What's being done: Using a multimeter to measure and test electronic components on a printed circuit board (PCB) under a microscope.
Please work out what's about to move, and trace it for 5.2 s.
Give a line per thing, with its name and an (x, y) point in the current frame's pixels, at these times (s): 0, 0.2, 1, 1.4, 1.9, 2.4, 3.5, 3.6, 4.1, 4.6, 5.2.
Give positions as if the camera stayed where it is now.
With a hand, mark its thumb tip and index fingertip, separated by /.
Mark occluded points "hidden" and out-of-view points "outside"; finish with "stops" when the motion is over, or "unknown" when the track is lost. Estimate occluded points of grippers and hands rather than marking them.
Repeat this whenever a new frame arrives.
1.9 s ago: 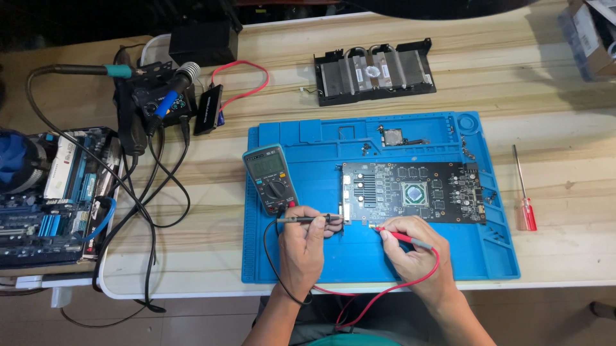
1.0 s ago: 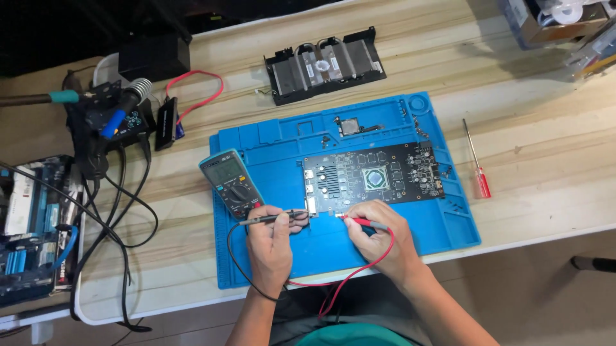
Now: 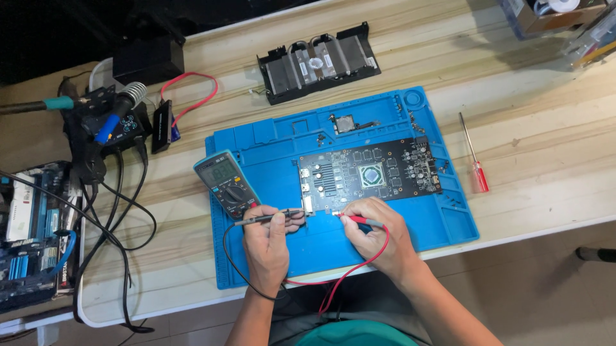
red multimeter probe: (361, 220) (362, 221) (361, 221) (361, 221) (361, 221) (361, 220) (362, 222) (362, 222) (364, 230) (363, 237) (364, 236)
right hand: (344, 218)/(343, 220) (345, 218)/(345, 221) (343, 218)/(343, 221) (343, 218)/(343, 222) (343, 218)/(342, 222) (343, 219)/(341, 221) (342, 220)/(341, 222) (342, 220)/(340, 222) (346, 227)/(346, 223) stops

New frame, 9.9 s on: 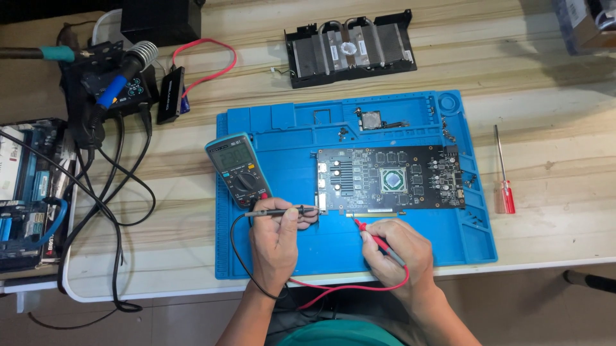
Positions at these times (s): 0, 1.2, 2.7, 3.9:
black graphics card circuit board: (390, 180) (390, 180) (390, 180) (368, 191)
black multimeter probe: (282, 211) (281, 211) (282, 219) (301, 249)
red multimeter probe: (380, 241) (384, 245) (484, 208) (465, 209)
left hand: (292, 211)/(291, 205) (292, 210)/(292, 204) (288, 208)/(308, 218) (304, 239)/(291, 204)
right hand: (365, 233)/(366, 236) (364, 238)/(366, 234) (455, 207)/(469, 192) (440, 211)/(452, 192)

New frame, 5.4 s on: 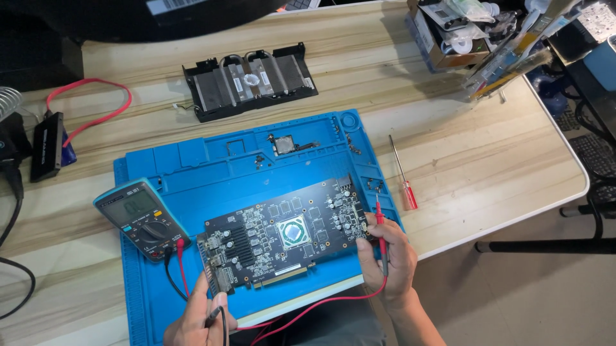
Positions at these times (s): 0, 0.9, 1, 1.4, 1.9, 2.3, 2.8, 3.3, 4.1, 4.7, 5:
black graphics card circuit board: (287, 234) (289, 245) (293, 248) (292, 248) (294, 263) (293, 263) (289, 257) (295, 242) (291, 244) (280, 248) (281, 255)
black multimeter probe: (213, 316) (222, 304) (223, 315) (225, 328) (223, 341) (220, 338) (215, 327) (206, 322) outside (351, 201) (359, 198)
red multimeter probe: (381, 234) (372, 217) (375, 221) (384, 223) (396, 235) (397, 235) (392, 232) (389, 227) (385, 227) (383, 232) (385, 233)
left hand: (222, 301)/(202, 269) (226, 295)/(208, 264) (227, 295)/(214, 268) (225, 299)/(210, 280) (236, 317)/(222, 305) (234, 315)/(222, 299) (225, 305)/(214, 267) (222, 304)/(202, 271) outside (378, 210)/(371, 202) (384, 211)/(370, 207)
right hand: (362, 240)/(372, 229) (355, 226)/(360, 211) (357, 228)/(361, 215) (364, 227)/(374, 219) (380, 235)/(389, 231) (381, 237)/(391, 228) (378, 231)/(387, 224) (369, 229)/(385, 216) (368, 228)/(381, 219) (365, 230)/(374, 224) (368, 232)/(375, 224)

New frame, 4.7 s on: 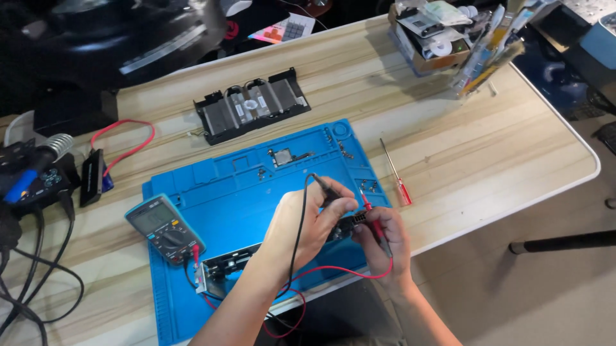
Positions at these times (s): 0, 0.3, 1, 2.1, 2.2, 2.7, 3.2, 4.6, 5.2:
black multimeter probe: (329, 193) (338, 190) (354, 189) (359, 182) (360, 181) (357, 182) (352, 181) (355, 177) (354, 177)
red multimeter probe: (376, 226) (378, 226) (416, 215) (396, 200) (398, 199) (395, 197) stops
left hand: (352, 198)/(349, 193) (359, 199)/(351, 199) (367, 198)/(352, 215) (362, 197)/(348, 211) (362, 196)/(349, 210) (360, 195)/(355, 208) stops
right hand: (360, 225)/(368, 219) (362, 226)/(368, 219) (412, 218)/(403, 200) (379, 207)/(383, 197) (380, 208)/(387, 197) (381, 204)/(383, 197) (382, 198)/(389, 197) (377, 200)/(383, 201) (378, 200)/(386, 200)

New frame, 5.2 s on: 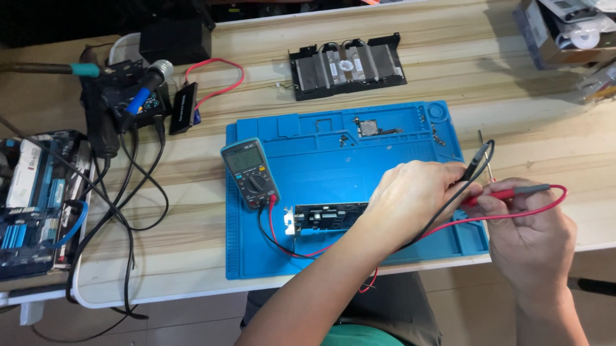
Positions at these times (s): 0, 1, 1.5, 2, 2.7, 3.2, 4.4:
red multimeter probe: (508, 193) (511, 202) (539, 224) (518, 214) (507, 203) (507, 201) (521, 209)
left hand: (478, 183)/(456, 195) (491, 188)/(483, 196) (486, 186)/(479, 192) (487, 186)/(482, 192) (493, 187)/(478, 200) (486, 188)/(452, 204) (487, 183)/(475, 194)
right hand: (485, 195)/(495, 197) (488, 201)/(494, 193) (512, 222)/(516, 208) (496, 213)/(507, 200) (486, 202)/(490, 194) (490, 205)/(493, 200) (498, 207)/(504, 195)

